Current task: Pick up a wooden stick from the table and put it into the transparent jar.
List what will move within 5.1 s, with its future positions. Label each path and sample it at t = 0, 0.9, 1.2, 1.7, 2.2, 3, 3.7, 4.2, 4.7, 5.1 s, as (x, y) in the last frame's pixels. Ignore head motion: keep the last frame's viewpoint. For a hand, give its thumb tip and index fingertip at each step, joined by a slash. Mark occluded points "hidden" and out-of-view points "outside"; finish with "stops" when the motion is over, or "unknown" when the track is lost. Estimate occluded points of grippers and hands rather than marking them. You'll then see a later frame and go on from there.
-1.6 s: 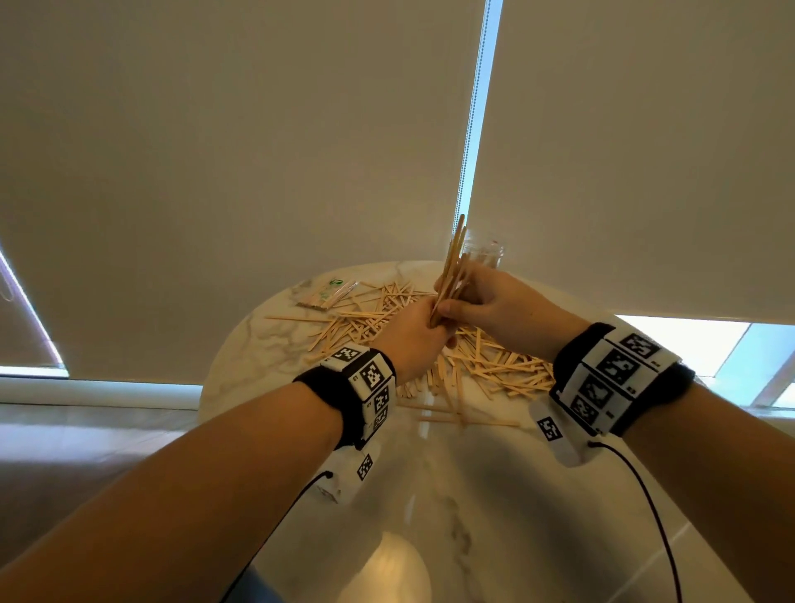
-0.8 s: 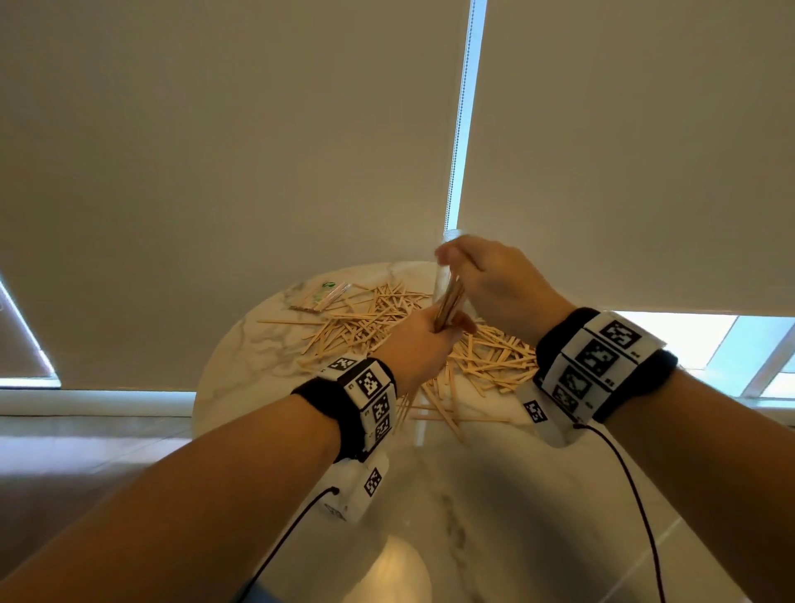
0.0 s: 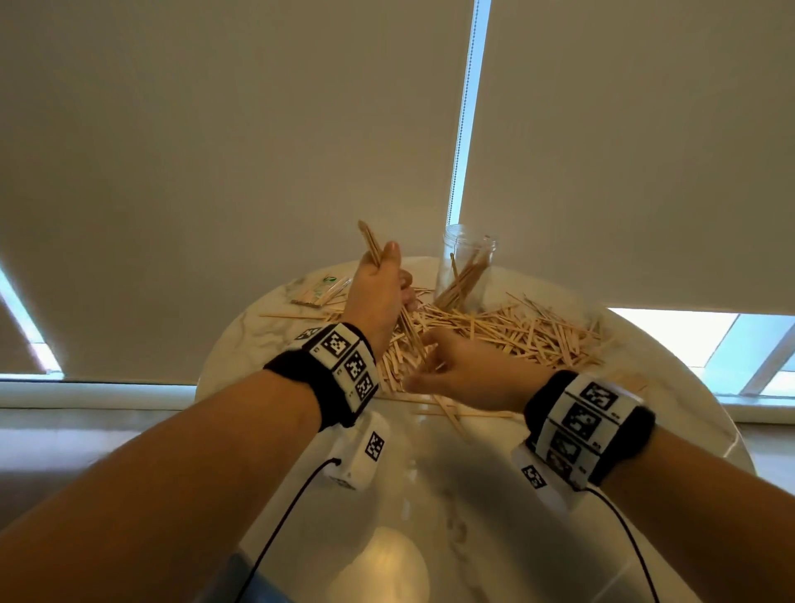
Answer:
bunch of wooden sticks: (393, 292) (419, 316) (438, 322) (449, 327) (481, 233) (467, 270) (455, 270) stops
left hand: (395, 246)/(399, 262) (390, 236)/(393, 251) (423, 258)/(440, 282) (437, 282)/(428, 313) (415, 244)/(420, 252) (461, 263)/(446, 231) (334, 332)/(296, 339) (395, 345)/(368, 341) (389, 353)/(375, 350) (374, 334)/(375, 351)
right hand: (400, 378)/(413, 347) (429, 341)/(452, 368) (445, 346)/(464, 369) (451, 341)/(461, 342) (483, 231)/(500, 257) (459, 245)/(468, 240) (388, 341)/(441, 358) (413, 369)/(433, 360) (434, 360)/(443, 361) (455, 354)/(472, 365)

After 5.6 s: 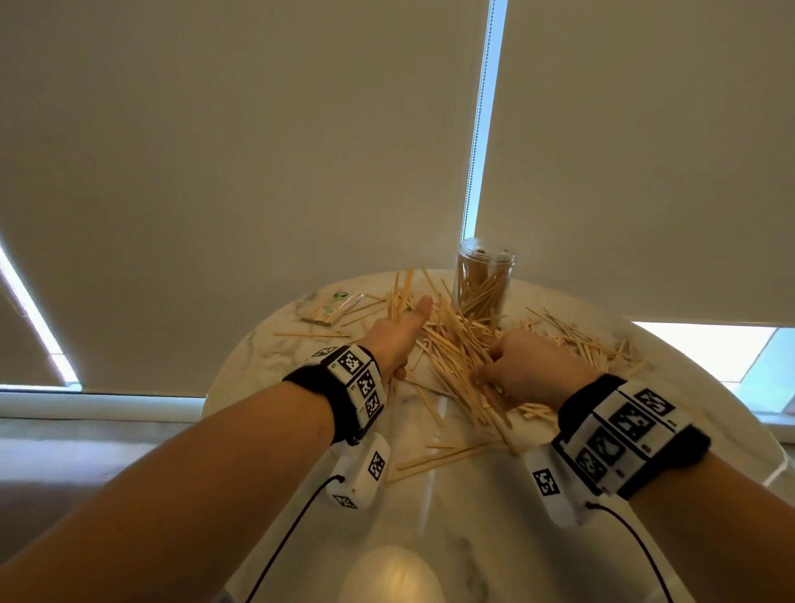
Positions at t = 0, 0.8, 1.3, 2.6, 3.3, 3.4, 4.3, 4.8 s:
bunch of wooden sticks: (397, 313) (401, 311) (380, 289) (488, 306) (436, 268) (439, 264) (461, 295) (482, 300)
left hand: (432, 287)/(416, 336) (404, 292)/(411, 302) (373, 254)/(383, 270) (516, 321)/(498, 338) (437, 231)/(448, 260) (444, 230)/(456, 259) (441, 254)/(450, 249) (484, 256)/(490, 290)
right hand: (467, 370)/(478, 383) (404, 380)/(432, 376) (449, 381)/(453, 388) (498, 242)/(481, 274) (444, 338)/(445, 325) (446, 327)/(450, 323) (462, 323)/(474, 335) (483, 319)/(492, 324)

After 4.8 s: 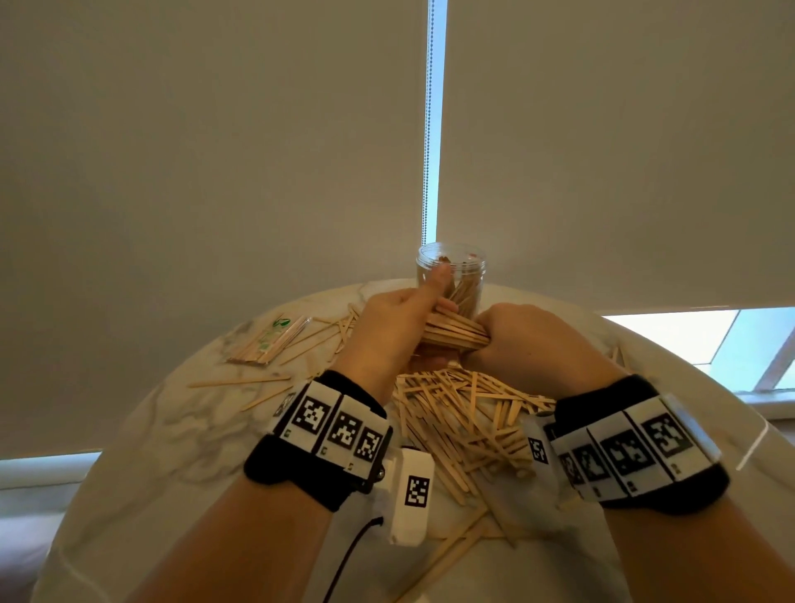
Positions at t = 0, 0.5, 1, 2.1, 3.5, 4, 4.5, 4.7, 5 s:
bunch of wooden sticks: (450, 329) (447, 323) (429, 326) (459, 285) (453, 300) hidden hidden hidden hidden
left hand: (447, 270)/(458, 314) (428, 286)/(430, 298) (404, 271)/(429, 308) (467, 289)/(423, 250) (454, 336)/(413, 313) (471, 575)/(440, 532) (469, 559)/(459, 536) (444, 556)/(435, 530) (419, 537)/(416, 516)
right hand: (453, 351)/(465, 356) (435, 337)/(454, 330) (431, 313)/(444, 337) (456, 257)/(457, 257) (500, 283)/(515, 298) (626, 449)/(654, 409) (593, 468)/(605, 434) (601, 492)/(612, 453) (585, 501)/(593, 474)

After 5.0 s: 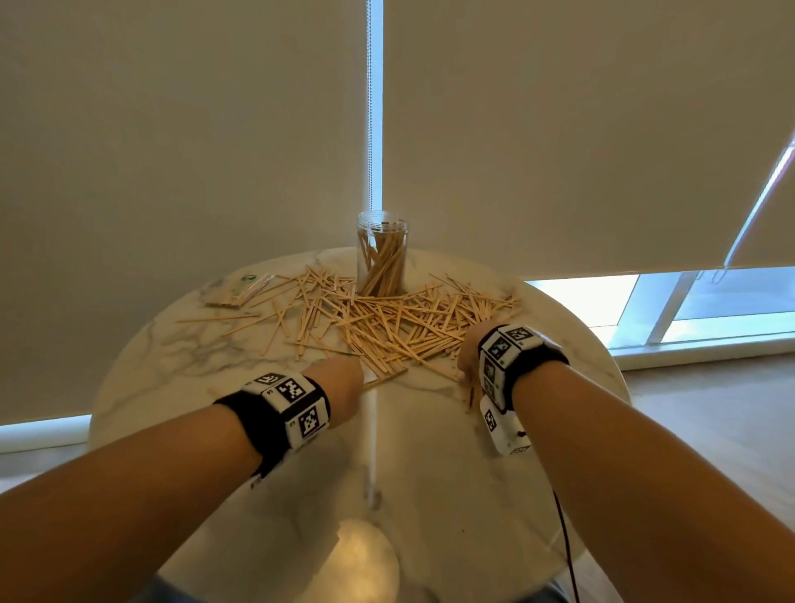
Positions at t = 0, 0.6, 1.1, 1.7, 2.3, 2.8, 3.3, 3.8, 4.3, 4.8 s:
bunch of wooden sticks: (375, 382) hidden hidden (361, 340) (351, 328) (353, 321) (353, 318) (325, 318) hidden hidden
left hand: (350, 391)/(350, 384) (361, 345)/(353, 367) (400, 341)/(386, 372) (373, 330)/(383, 350) (367, 317)/(366, 340) (360, 299)/(376, 322) (364, 301)/(383, 317) (343, 339)/(317, 335) (389, 318)/(354, 329) (347, 343)/(332, 345)
right hand: (462, 375)/(469, 359) (451, 377)/(464, 367) (449, 381)/(444, 379) (369, 365)/(371, 369) (373, 329)/(379, 331) (364, 318)/(370, 316) (378, 302)/(383, 306) (437, 351)/(478, 363) (426, 350)/(446, 351) (419, 356)/(442, 359)

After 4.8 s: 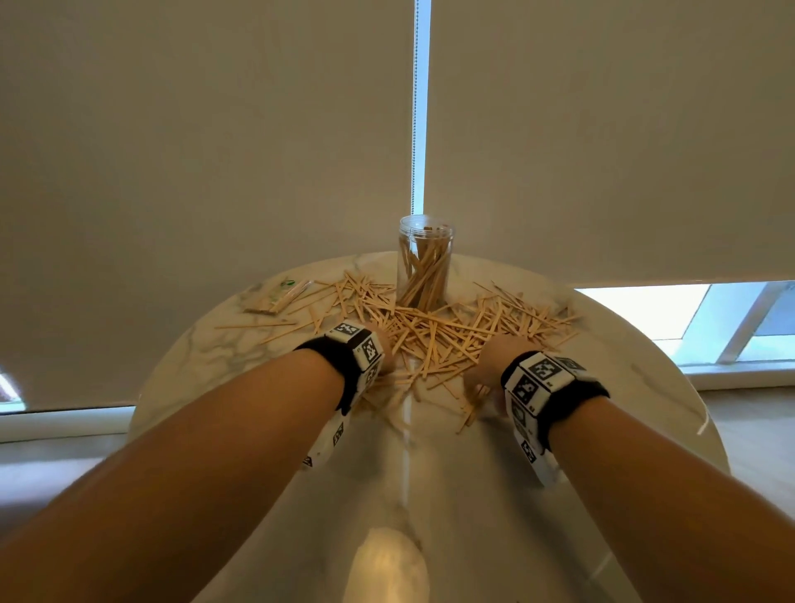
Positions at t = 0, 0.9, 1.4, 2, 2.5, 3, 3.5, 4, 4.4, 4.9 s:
bunch of wooden sticks: hidden (360, 368) (359, 361) (358, 353) (377, 331) (364, 320) (353, 302) (352, 309) (391, 331) (378, 332)
left hand: (385, 360)/(369, 360) (358, 345)/(348, 349) unknown
right hand: (465, 378)/(490, 382) (480, 405)/(499, 396) unknown

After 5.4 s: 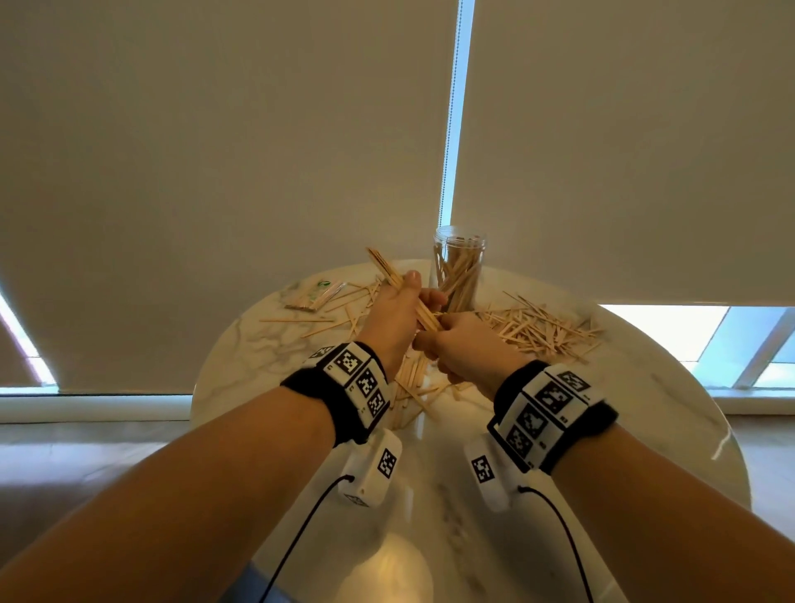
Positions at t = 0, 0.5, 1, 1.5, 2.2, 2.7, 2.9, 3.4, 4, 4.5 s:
bunch of wooden sticks: (410, 296) (432, 321) (443, 340) (443, 316) (461, 263) (460, 269) stops
left hand: (412, 274)/(425, 290) (415, 266)/(429, 277) (446, 292)/(445, 323) (438, 287)/(435, 309) (469, 264)/(429, 224) (464, 269)/(442, 235) (464, 268)/(441, 233) (468, 266)/(450, 244) (398, 422)/(352, 414) (385, 394)/(371, 402)
right hand: (414, 343)/(419, 347) (438, 340)/(453, 356) (451, 350)/(465, 360) (433, 315)/(457, 329) (455, 234)/(473, 230) (454, 239)/(462, 237) (454, 244)/(455, 243) (453, 215)/(454, 219) (485, 389)/(541, 407) (527, 423)/(537, 435)

